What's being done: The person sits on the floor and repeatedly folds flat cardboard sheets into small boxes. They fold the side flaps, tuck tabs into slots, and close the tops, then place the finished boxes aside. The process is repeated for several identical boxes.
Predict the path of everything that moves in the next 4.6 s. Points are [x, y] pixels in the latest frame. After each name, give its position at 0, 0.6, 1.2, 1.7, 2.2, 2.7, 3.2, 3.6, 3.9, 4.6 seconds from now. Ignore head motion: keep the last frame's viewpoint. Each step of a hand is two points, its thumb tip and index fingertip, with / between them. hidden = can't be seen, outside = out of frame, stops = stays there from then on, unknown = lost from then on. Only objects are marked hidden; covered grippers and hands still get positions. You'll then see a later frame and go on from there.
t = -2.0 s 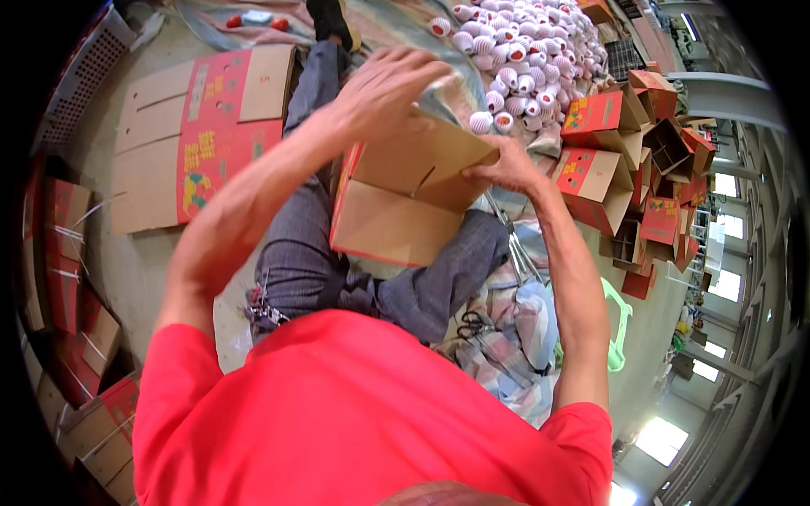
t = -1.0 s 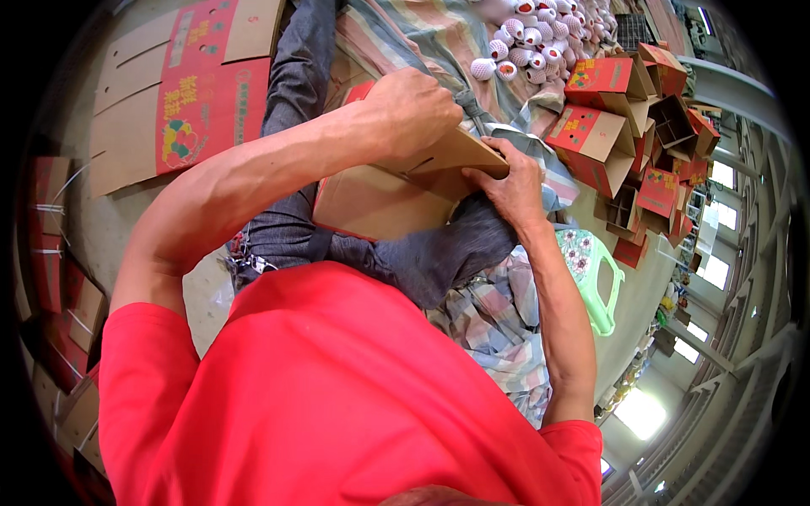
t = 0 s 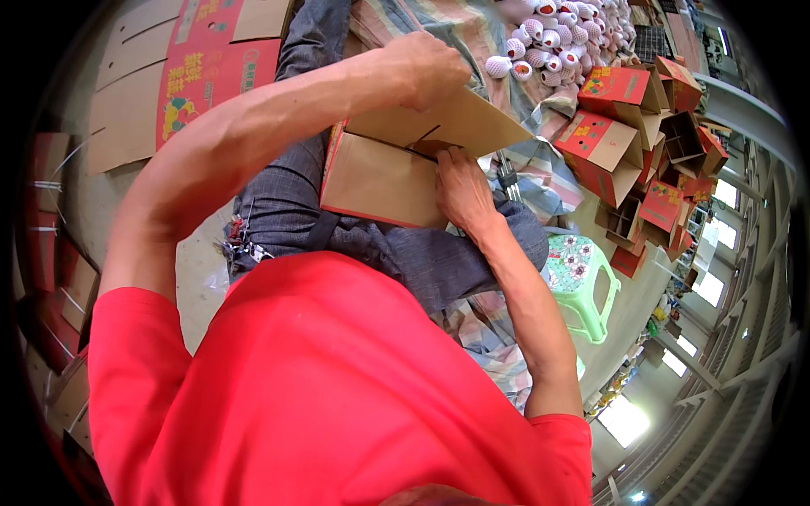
red and brown cardboard box: [408, 147] [404, 155] [407, 187] [411, 178] [408, 147] [404, 142] [407, 172] [414, 185] stops
left hand: [417, 93]/[429, 86] [432, 113]/[431, 101] [431, 142]/[433, 128] [446, 156]/[457, 136] [443, 211]/[457, 187] [474, 140]/[505, 116] [419, 136]/[420, 126] [432, 154]/[433, 139] [434, 162]/[439, 143] [430, 177]/[442, 148]
right hand: [448, 176]/[441, 163] [473, 151]/[473, 113] [466, 176]/[474, 135] [469, 175]/[476, 134] [466, 138]/[471, 103] [468, 140]/[463, 105] [461, 167]/[467, 127] [462, 192]/[474, 153] [461, 201]/[474, 161] [465, 209]/[472, 173]

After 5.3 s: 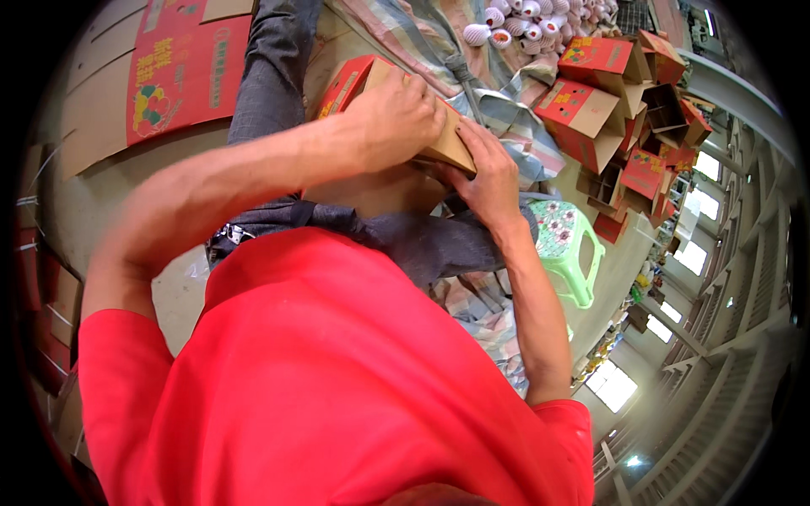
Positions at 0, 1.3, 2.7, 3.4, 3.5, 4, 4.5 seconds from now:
red and brown cardboard box: [390, 158] [417, 99] [407, 98] [395, 110] [396, 109] [390, 102] [389, 108]
left hand: [415, 124]/[422, 106] [478, 168]/[506, 156] [474, 211]/[505, 190] [455, 109]/[453, 105] [454, 112]/[454, 108] [460, 105]/[460, 98] [449, 118]/[458, 114]
right hand: [446, 164]/[466, 124] [419, 140]/[432, 133] [418, 142]/[433, 131] [428, 134]/[459, 120] [428, 133]/[456, 119] [427, 133]/[461, 118] [424, 137]/[445, 124]

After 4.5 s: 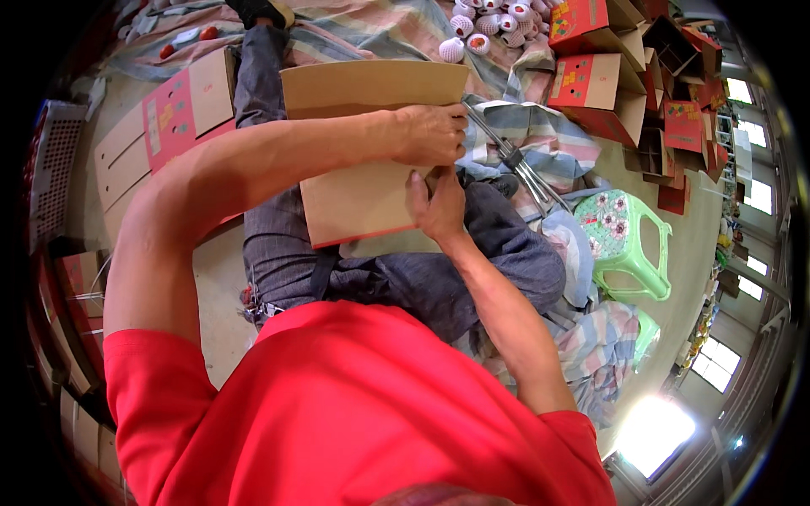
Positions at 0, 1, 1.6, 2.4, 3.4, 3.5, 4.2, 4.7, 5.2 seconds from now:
red and brown cardboard box: [373, 162] [378, 142] [377, 143] [376, 152] [369, 172] [367, 173] [375, 174] [391, 175] [389, 180]
left hand: [434, 149]/[443, 141] [347, 155]/[350, 131] [328, 143]/[325, 112] [329, 159]/[324, 121] [336, 182]/[330, 143] [332, 180]/[324, 147] [331, 180]/[322, 168] [353, 188]/[345, 174] [341, 139]/[329, 89]
right hand: [416, 177]/[436, 155] [426, 170]/[442, 153] [421, 172]/[447, 147] [424, 181]/[453, 157] [436, 147]/[431, 110] [441, 150]/[436, 113] [456, 152]/[444, 116] [474, 155]/[459, 121] [453, 156]/[445, 116]

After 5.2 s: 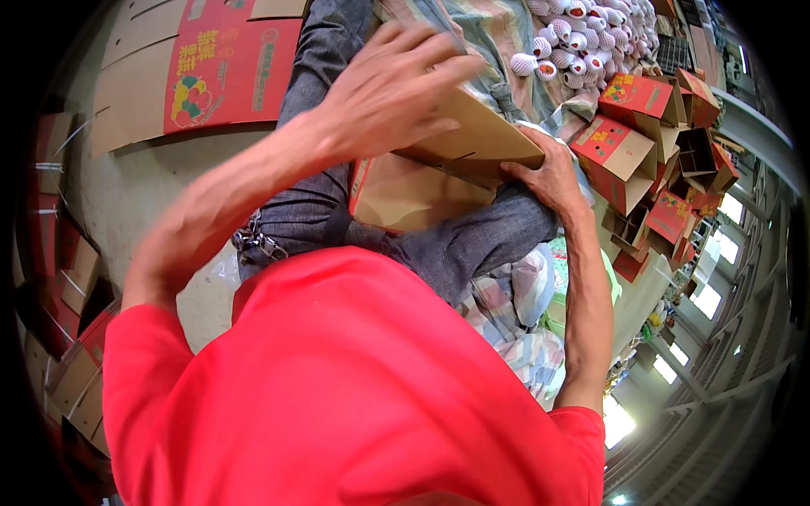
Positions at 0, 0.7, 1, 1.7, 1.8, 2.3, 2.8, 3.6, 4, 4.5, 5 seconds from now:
red and brown cardboard box: [437, 159] [430, 173] [429, 179] [435, 151] [435, 151] [433, 152] [432, 155] [431, 173] [435, 168] [419, 157] [438, 164]
left hand: [447, 110]/[479, 65] [439, 141]/[450, 134] [434, 146]/[454, 136] [467, 231]/[476, 200] [468, 231]/[476, 197] [474, 234]/[488, 187] [471, 240]/[489, 192] [450, 153]/[464, 134] [425, 200]/[466, 145] [433, 192]/[467, 134] [394, 97]/[373, 72]
right hand: [507, 168]/[516, 131] [495, 181]/[510, 146] [493, 188]/[511, 154] [493, 175]/[509, 142] [492, 175]/[510, 142] [490, 173]/[509, 140] [490, 175]/[507, 144] [482, 183]/[503, 151] [443, 196]/[479, 154] [468, 139]/[486, 114] [493, 151]/[512, 130]

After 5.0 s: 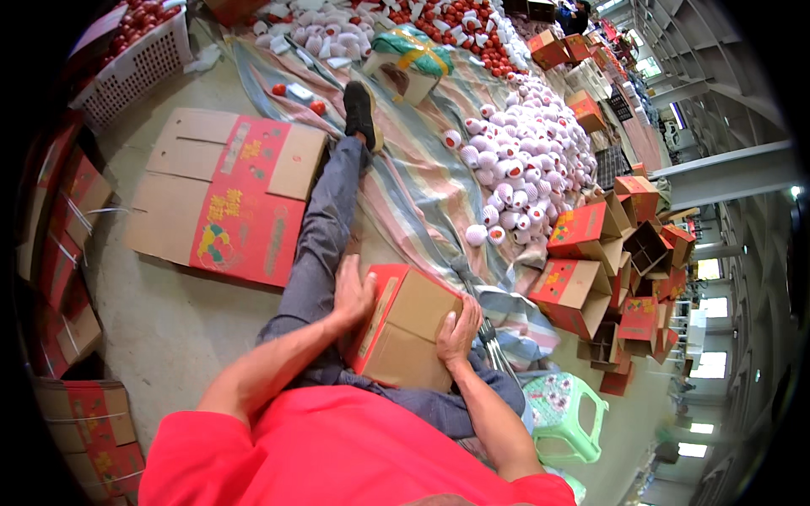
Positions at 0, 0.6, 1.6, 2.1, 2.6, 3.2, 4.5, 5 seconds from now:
red and brown cardboard box: [408, 329] [435, 327] [406, 306] [406, 305] [451, 244] [284, 200] hidden hidden
left hand: [372, 275]/[356, 254] [419, 294]/[424, 283] [379, 308]/[383, 297] [371, 314]/[376, 304] [263, 222]/[261, 203] [221, 290]/[223, 283] [205, 313]/[193, 317] [225, 258]/[220, 268]
right hand: [449, 313]/[463, 294] [503, 349]/[499, 343] [448, 326]/[458, 315] [440, 325]/[447, 318] [493, 281]/[486, 278] [399, 202]/[395, 191] [429, 291]/[430, 279] [446, 310]/[447, 297]

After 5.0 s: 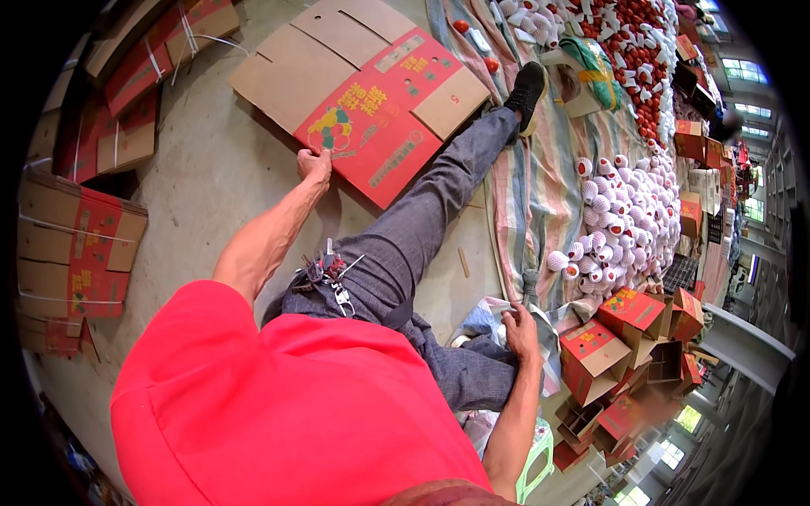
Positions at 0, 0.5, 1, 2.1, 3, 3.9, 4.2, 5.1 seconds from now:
red and brown cardboard box: [359, 94] [357, 94] [365, 95] [457, 50] [613, 265] [553, 347] [548, 352] [541, 326]
left hand: [329, 148]/[317, 154] [323, 143]/[315, 154] [329, 143]/[322, 148] [404, 29]/[412, 33] [479, 298]/[506, 290] [537, 417]/[566, 419] [543, 409]/[564, 401] [579, 360]/[580, 335]
right hand: [506, 313]/[511, 303] [503, 306]/[507, 295] [503, 300]/[508, 289] [519, 265]/[535, 246] [670, 338]/[668, 323] [650, 331]/[649, 315] [635, 335]/[641, 320] [618, 334]/[644, 310]

